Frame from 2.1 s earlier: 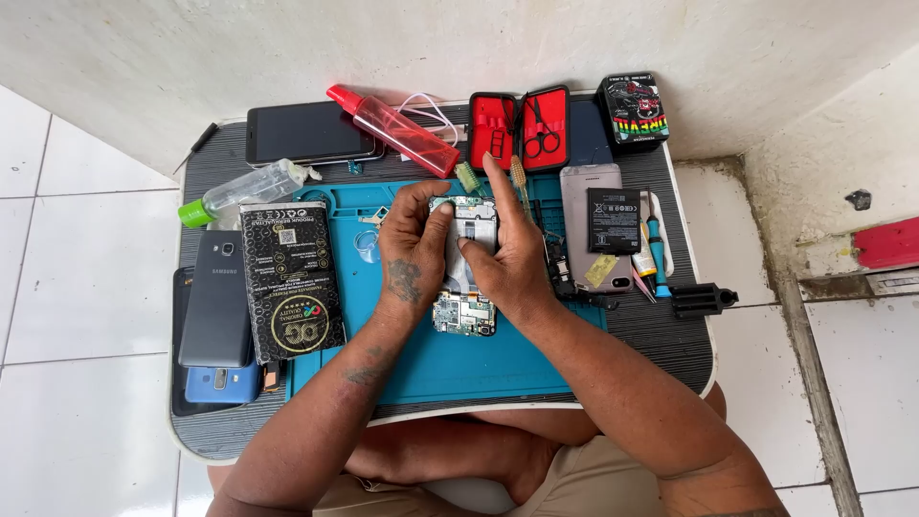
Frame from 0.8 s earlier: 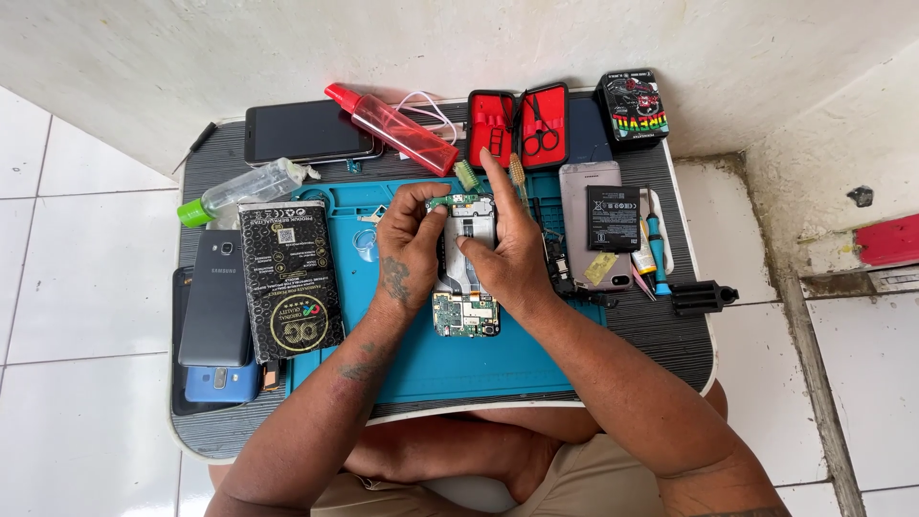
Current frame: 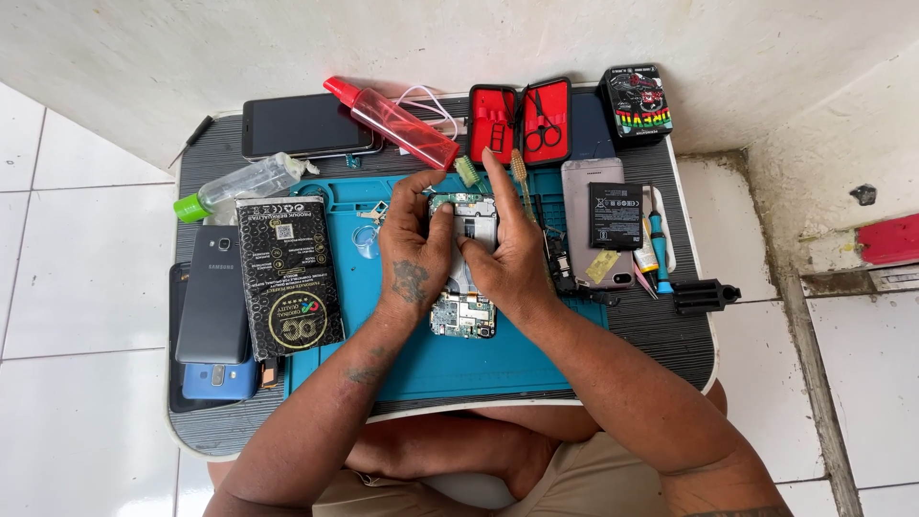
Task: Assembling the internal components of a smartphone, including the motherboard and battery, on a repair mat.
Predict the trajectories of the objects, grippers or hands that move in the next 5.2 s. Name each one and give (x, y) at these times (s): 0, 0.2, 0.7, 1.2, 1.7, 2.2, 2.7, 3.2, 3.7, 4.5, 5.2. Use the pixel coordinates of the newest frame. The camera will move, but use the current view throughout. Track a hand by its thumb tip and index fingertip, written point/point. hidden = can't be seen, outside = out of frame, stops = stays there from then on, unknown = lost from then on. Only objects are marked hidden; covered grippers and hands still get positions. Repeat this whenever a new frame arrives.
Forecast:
opened smartphone with exposed circuit boards: (462, 267) (464, 267) (464, 267) (464, 266) (466, 266) (468, 263) (466, 264) (469, 262) (471, 257) (478, 243) (473, 256)
left hand: (441, 200)/(447, 165) (440, 208)/(441, 177) (429, 205)/(438, 177) (434, 216)/(444, 178) (434, 218)/(434, 169) (433, 228)/(442, 160) (433, 210)/(441, 181) (436, 204)/(456, 187) (444, 211)/(453, 211) (457, 224)/(451, 219) (444, 206)/(445, 198)
right hand: (475, 241)/(494, 148) (471, 239)/(490, 145) (469, 245)/(489, 150) (470, 245)/(491, 152) (472, 247)/(494, 146) (474, 239)/(500, 138) (471, 239)/(502, 147) (476, 234)/(510, 147) (479, 235)/(518, 144) (485, 229)/(533, 150) (473, 233)/(518, 144)

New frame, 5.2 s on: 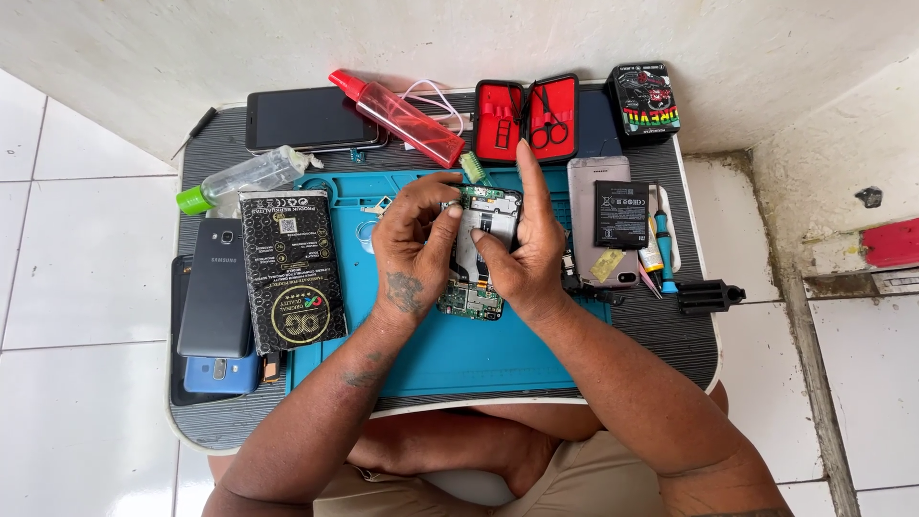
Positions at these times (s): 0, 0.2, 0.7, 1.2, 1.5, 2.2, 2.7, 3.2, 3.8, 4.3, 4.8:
left hand: (451, 202)/(452, 194) (449, 200)/(448, 187) (448, 200)/(446, 178) (447, 199)/(461, 196) (445, 200)/(461, 199) (448, 200)/(459, 195) (455, 204)/(454, 191) (452, 211)/(432, 162) (458, 207)/(452, 184) (450, 209)/(438, 170) (452, 204)/(438, 169)
right hand: (478, 230)/(526, 140) (479, 237)/(523, 146) (481, 235)/(521, 141) (480, 236)/(519, 143) (477, 239)/(517, 141) (479, 236)/(517, 145) (479, 238)/(516, 148) (477, 243)/(507, 156) stops

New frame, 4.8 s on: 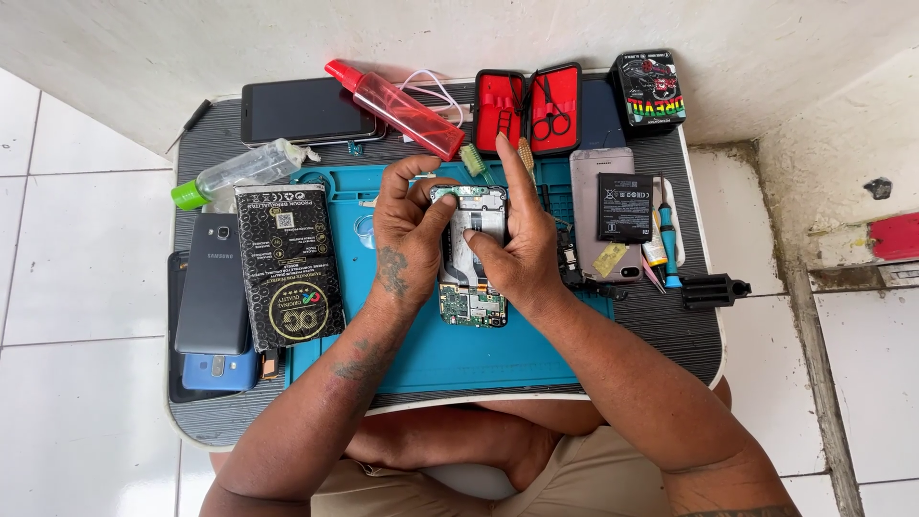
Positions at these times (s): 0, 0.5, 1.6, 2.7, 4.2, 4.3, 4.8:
opened smartphone with exposed circuit boards: (471, 256) (467, 257) (468, 258) (459, 242) (458, 248) stops
left hand: (452, 197)/(436, 162) (448, 194)/(428, 157) (445, 200)/(420, 150) (429, 190)/(400, 144) (436, 202)/(410, 142) stops
right hand: (476, 237)/(504, 142) (476, 235)/(504, 139) (475, 233)/(501, 133) (471, 241)/(491, 143) (468, 232)/(481, 131) (467, 231)/(479, 141) (466, 227)/(473, 144)

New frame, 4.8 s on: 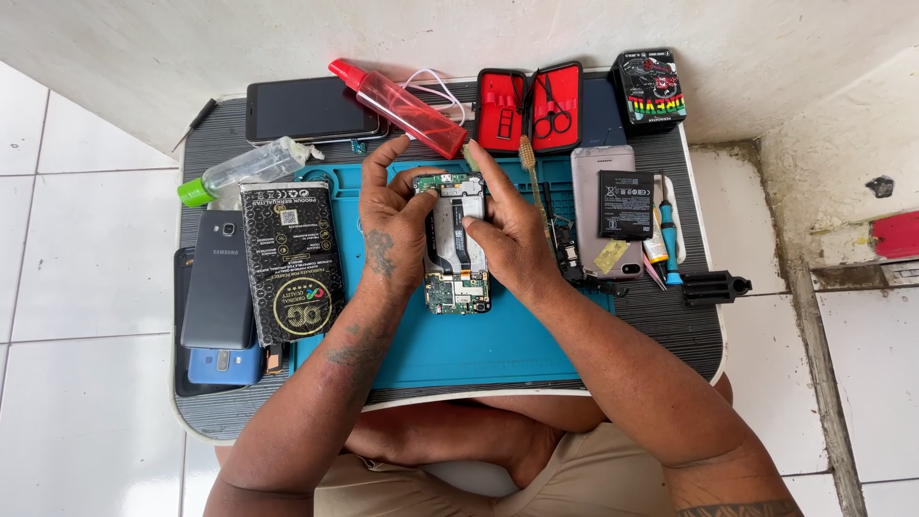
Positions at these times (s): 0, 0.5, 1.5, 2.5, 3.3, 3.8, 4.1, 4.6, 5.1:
opened smartphone with exposed circuit boards: (454, 244) (453, 246) (453, 256) (455, 284) (460, 293) (461, 303) stops
left hand: (433, 198)/(407, 139) (435, 199)/(407, 138) (397, 177)/(384, 141) (397, 183)/(395, 146) (380, 180)/(389, 143) (376, 179)/(388, 144) (372, 180)/(387, 143) (374, 179)/(391, 144) (429, 187)/(441, 161)
right hand: (468, 225)/(474, 141) (465, 223)/(469, 136) (466, 224)/(466, 148) (451, 253)/(427, 187) (462, 249)/(435, 203) (463, 259)/(433, 237) (468, 257)/(434, 244) (456, 246)/(425, 224) (526, 192)/(504, 162)

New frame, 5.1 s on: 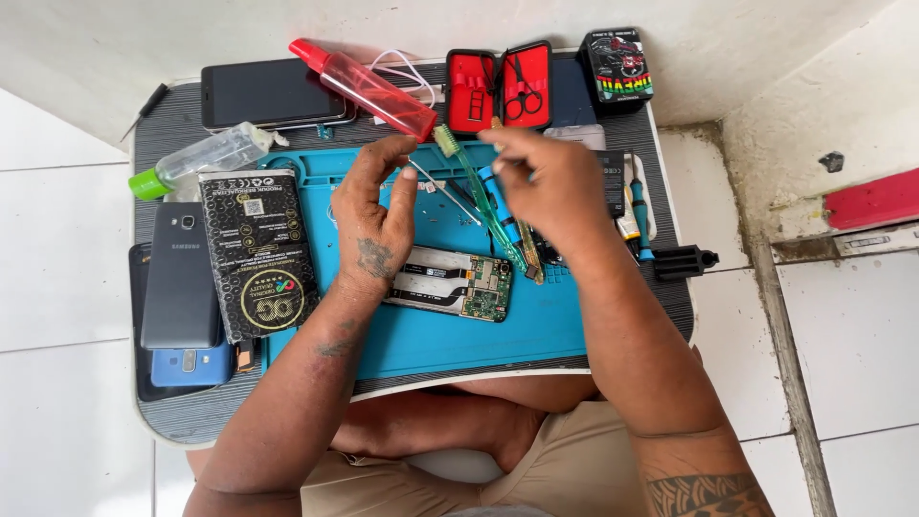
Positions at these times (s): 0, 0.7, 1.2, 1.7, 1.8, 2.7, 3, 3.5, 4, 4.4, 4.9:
black phone battery: (610, 181) (610, 181) (584, 190) (580, 193) (581, 194) (558, 203) (553, 204) (570, 208) (574, 188) (571, 179) (523, 219)
left hand: (402, 167)/(413, 140) (421, 167)/(419, 144) (418, 165)/(416, 140) (423, 171)/(418, 144) (423, 173)/(418, 145) (425, 167)/(421, 144) (424, 167)/(420, 144) (430, 173)/(423, 149) (436, 179)/(431, 156) (444, 184)/(439, 163) (479, 212)/(469, 158)
right hand: (501, 172)/(477, 141) (578, 159)/(577, 109) (570, 163)/(565, 104) (595, 158)/(582, 80) (594, 152)/(589, 78) (537, 204)/(525, 123) (546, 199)/(517, 113) (575, 174)/(578, 71) (580, 146)/(602, 65) (586, 150)/(615, 57) (526, 179)/(536, 74)

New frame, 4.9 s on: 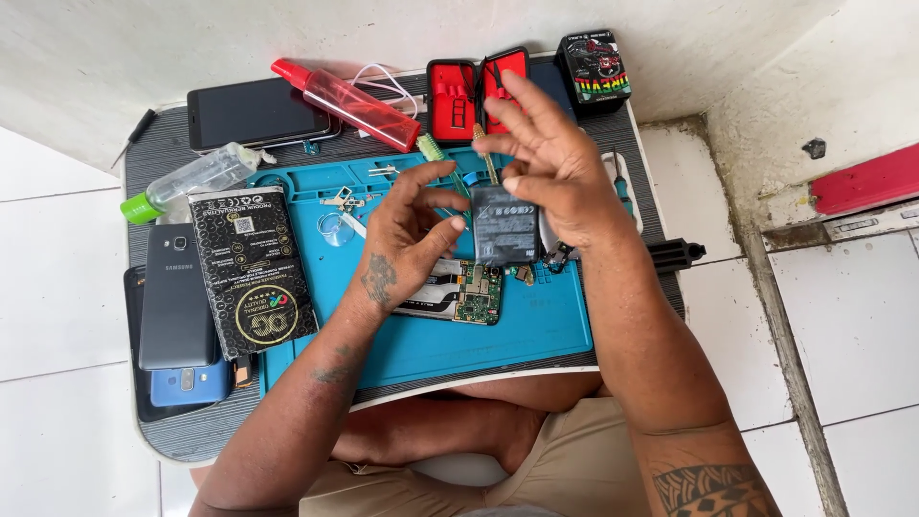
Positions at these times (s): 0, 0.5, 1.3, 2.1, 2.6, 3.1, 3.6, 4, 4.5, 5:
black phone battery: (504, 225) (435, 196) (433, 203) (429, 221) (427, 222) (426, 224) (435, 214) stops
left hand: (463, 220)/(451, 168) (404, 192)/(394, 153) (407, 205)/(395, 149) (385, 179)/(341, 140) (397, 182)/(359, 140) (400, 184)/(364, 141) (437, 203)/(423, 166) (515, 294)/(520, 274) (533, 312)/(544, 278) (528, 305)/(538, 269)
right hand: (508, 185)/(511, 83) (452, 209)/(445, 139) (425, 231)/(415, 146) (434, 246)/(407, 174) (438, 249)/(406, 189) (439, 246)/(409, 194) (486, 204)/(463, 176) (565, 169)/(547, 152) (564, 170)/(548, 164) (566, 161)/(553, 164)

